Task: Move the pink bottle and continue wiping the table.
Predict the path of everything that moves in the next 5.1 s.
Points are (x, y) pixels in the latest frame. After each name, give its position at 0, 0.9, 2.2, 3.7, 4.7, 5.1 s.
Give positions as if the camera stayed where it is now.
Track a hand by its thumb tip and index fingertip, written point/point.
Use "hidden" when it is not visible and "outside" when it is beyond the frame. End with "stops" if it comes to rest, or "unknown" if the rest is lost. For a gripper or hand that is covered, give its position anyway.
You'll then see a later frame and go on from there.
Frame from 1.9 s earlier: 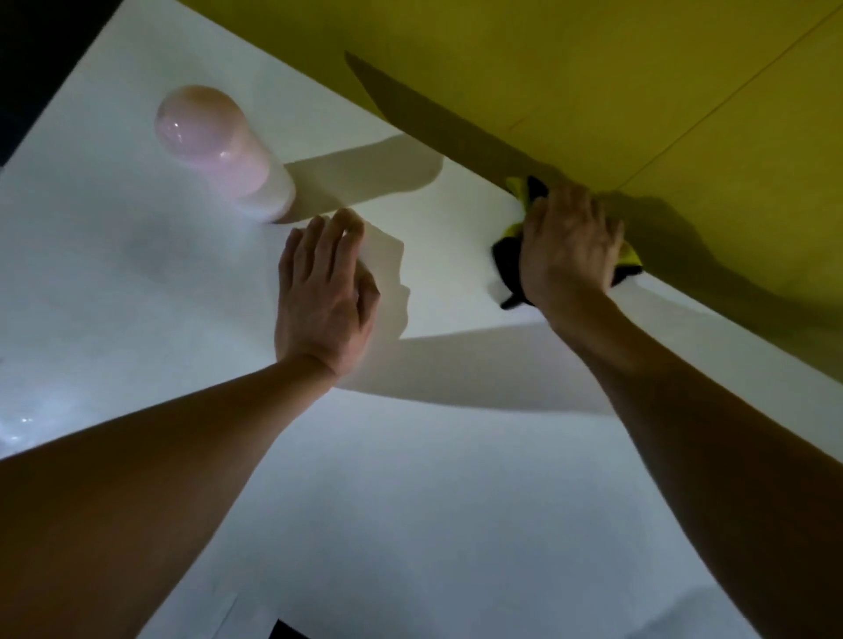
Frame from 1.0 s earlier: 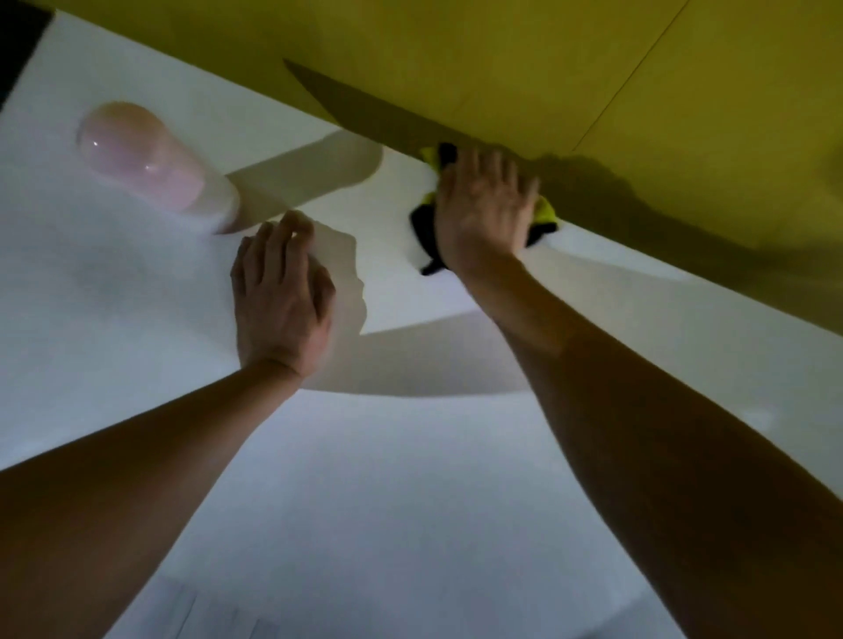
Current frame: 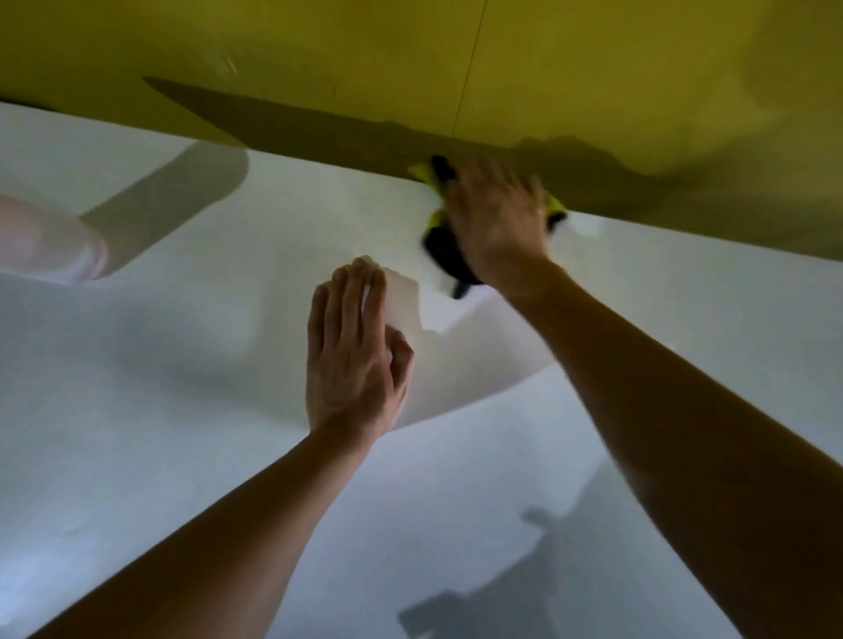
yellow cleaning cloth with black trim: (485, 221) (610, 248) (612, 244) (652, 254) outside (774, 277)
left hand: (387, 326)/(367, 269) (390, 325)/(368, 266) (553, 338)/(551, 285) (562, 341)/(557, 286) (741, 411)/(733, 355) (737, 412)/(738, 356)
right hand: (461, 193)/(459, 176) (592, 218)/(588, 213) (596, 219)/(588, 206) (641, 224)/(629, 213) outside (774, 246)/(756, 234)

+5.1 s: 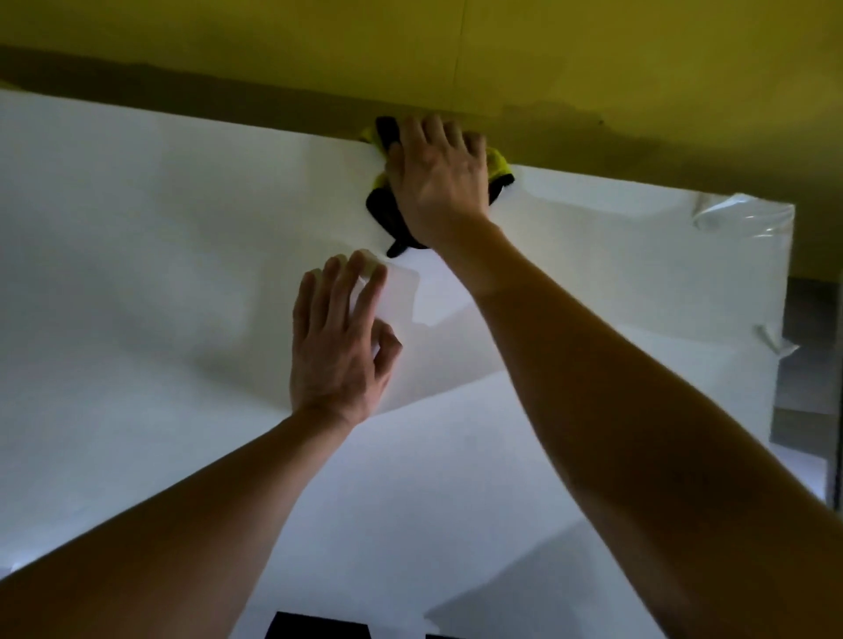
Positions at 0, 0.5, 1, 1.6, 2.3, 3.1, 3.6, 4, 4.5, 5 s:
yellow cleaning cloth with black trim: (432, 182) (573, 202) (600, 211) (549, 200) (643, 211) (842, 280) outside outside outside outside
left hand: (376, 321)/(370, 262) (374, 320)/(370, 258) (375, 320)/(370, 261) (394, 326)/(387, 271) (606, 354)/(620, 296) (610, 349)/(630, 294) (614, 358)/(627, 300) (693, 507)/(701, 452) outside outside
right hand: (397, 143)/(409, 137) (557, 155)/(562, 170) (586, 166)/(591, 178) (526, 161)/(531, 158) (627, 173)/(624, 173) outside outside outside outside outside

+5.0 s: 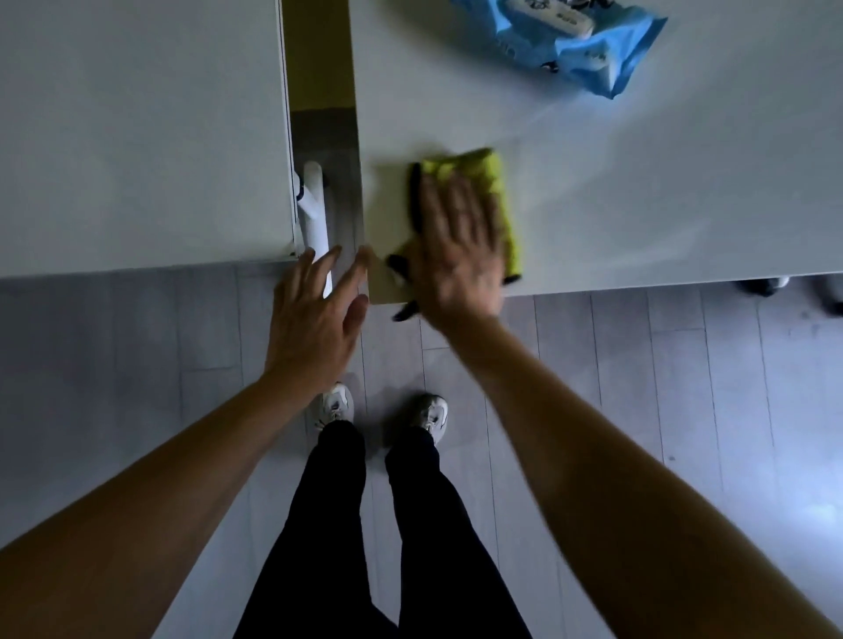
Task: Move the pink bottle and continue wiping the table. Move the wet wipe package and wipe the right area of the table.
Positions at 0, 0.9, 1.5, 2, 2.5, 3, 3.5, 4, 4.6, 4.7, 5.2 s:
yellow cleaning cloth with black trim: (458, 221) (419, 168) (581, 142) (576, 137) (459, 91) (390, 84) (604, 80) (457, 13) outside outside outside
blue penguin wet wipe package: (560, 24) (560, 24) (569, 26) (473, 5) outside (194, 62) (196, 73) stops
left hand: (360, 293)/(355, 253) (373, 286)/(373, 242) (478, 105)/(504, 8) (418, 40)/outside (363, 25)/outside (208, 145)/(170, 108) (401, 163)/(394, 117) (396, 157)/(393, 121) (411, 110)/(393, 66) stops
right hand: (401, 247)/(434, 180) (378, 186)/(381, 135) (540, 147)/(567, 94) (539, 140)/(568, 89) (418, 102)/(431, 44) (347, 98)/(350, 42) (562, 70)/(604, 28) (422, 26)/outside outside outside outside

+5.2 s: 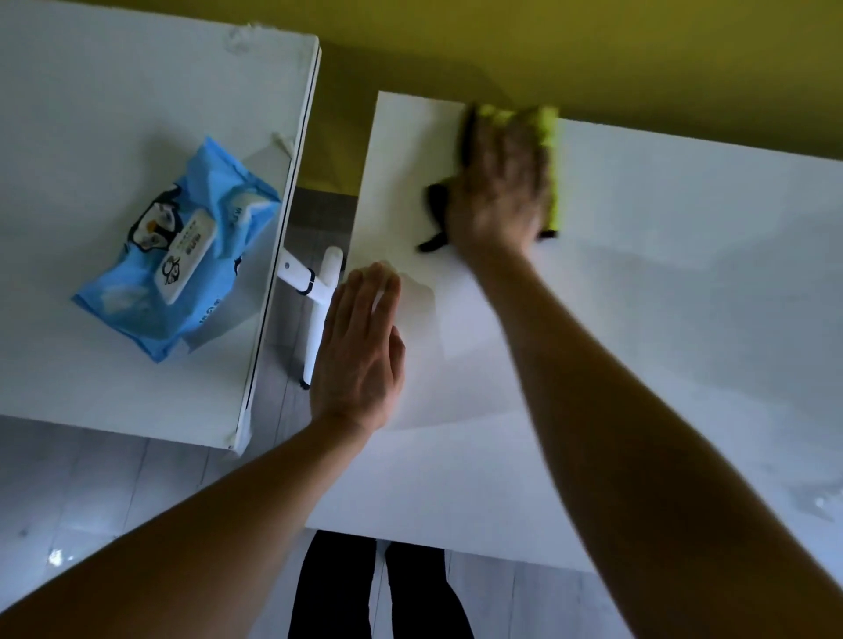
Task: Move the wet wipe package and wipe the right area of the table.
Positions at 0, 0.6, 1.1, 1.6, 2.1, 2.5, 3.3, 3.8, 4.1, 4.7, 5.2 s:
yellow cleaning cloth with black trim: (503, 171) (655, 249) (566, 322) (593, 334) (597, 358) (611, 485) (818, 573) (720, 454) (819, 476) outside (730, 358)
blue penguin wet wipe package: (179, 252) (179, 252) (179, 252) (186, 243) (425, 261) (477, 297) (496, 306) stops
left hand: (388, 323)/(387, 271) (384, 323)/(386, 271) (379, 322)/(378, 278) (192, 329)/(161, 268) (368, 304)/(382, 254) (453, 372)/(462, 315) (525, 458)/(550, 418) (536, 460)/(549, 421) (564, 431)/(567, 377) (553, 424)/(558, 370) (550, 427)/(555, 372)
right hand: (443, 185)/(493, 120) (611, 237)/(651, 195) (529, 321)/(559, 273) (556, 325)/(591, 279) (559, 361)/(588, 316) (558, 476)/(608, 433) (753, 535)/(823, 510) (664, 442)/(718, 397) (739, 446)/(815, 414) (822, 410)/outside (673, 361)/(721, 305)

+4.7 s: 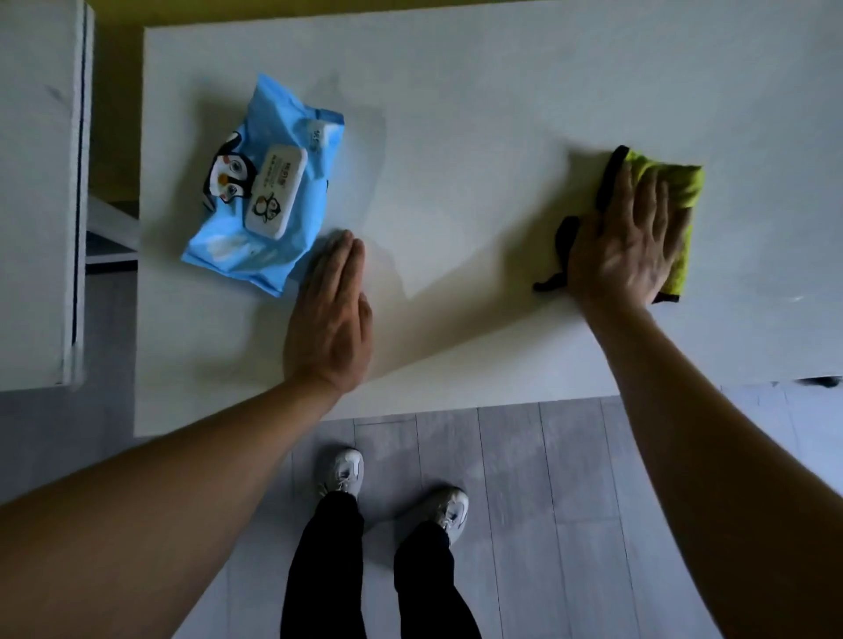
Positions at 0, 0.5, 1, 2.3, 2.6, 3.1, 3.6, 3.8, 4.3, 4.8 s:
yellow cleaning cloth with black trim: (643, 224) (507, 192) (449, 165) (483, 52) (405, 32) (444, 79) (600, 123) (483, 225) (626, 305) (576, 317)
left hand: (356, 289)/(350, 239) (355, 294)/(351, 243) (359, 292)/(350, 243) (387, 232)/(374, 192) (388, 228)/(373, 188) (384, 229)/(374, 190) (384, 226)/(377, 185) (383, 229)/(377, 189) (383, 229)/(384, 192) (474, 257)/(478, 213)
right hand: (600, 218)/(642, 171) (461, 210)/(483, 144) (407, 178)/(422, 122) (430, 69)/(465, 1) (367, 53)/outside (399, 102)/(414, 43) (562, 130)/(582, 81) (432, 250)/(452, 187) (586, 304)/(615, 256) (536, 332)/(550, 279)

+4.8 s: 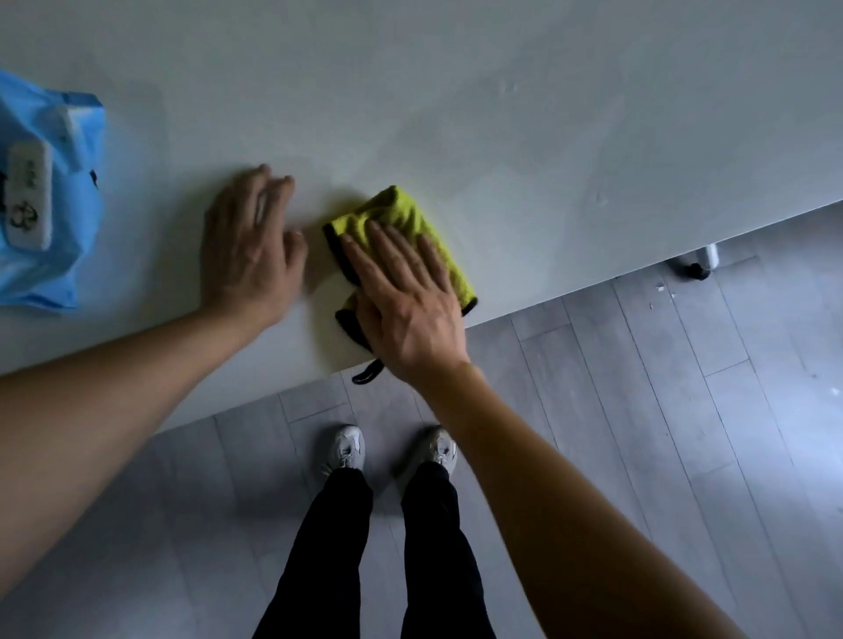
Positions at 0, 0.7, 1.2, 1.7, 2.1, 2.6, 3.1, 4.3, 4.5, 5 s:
yellow cleaning cloth with black trim: (398, 266) (420, 266) (592, 214) (577, 156) (383, 159) (577, 100) (506, 80) (398, 30) (359, 26) outside
left hand: (287, 226)/(282, 180) (338, 223)/(333, 169) (336, 216)/(322, 164) (327, 213)/(315, 163) (328, 213)/(310, 165) (328, 214)/(312, 164) (324, 213)/(297, 161) (256, 66)/(229, 13) (256, 66)/(230, 12) (256, 57)/(225, 4)
right hand: (363, 289)/(362, 234) (369, 300)/(377, 243) (532, 223)/(573, 172) (537, 162)/(562, 109) (342, 182)/(341, 127) (528, 101)/(563, 51) (470, 93)/(489, 36) (356, 49)/outside (323, 52)/outside outside

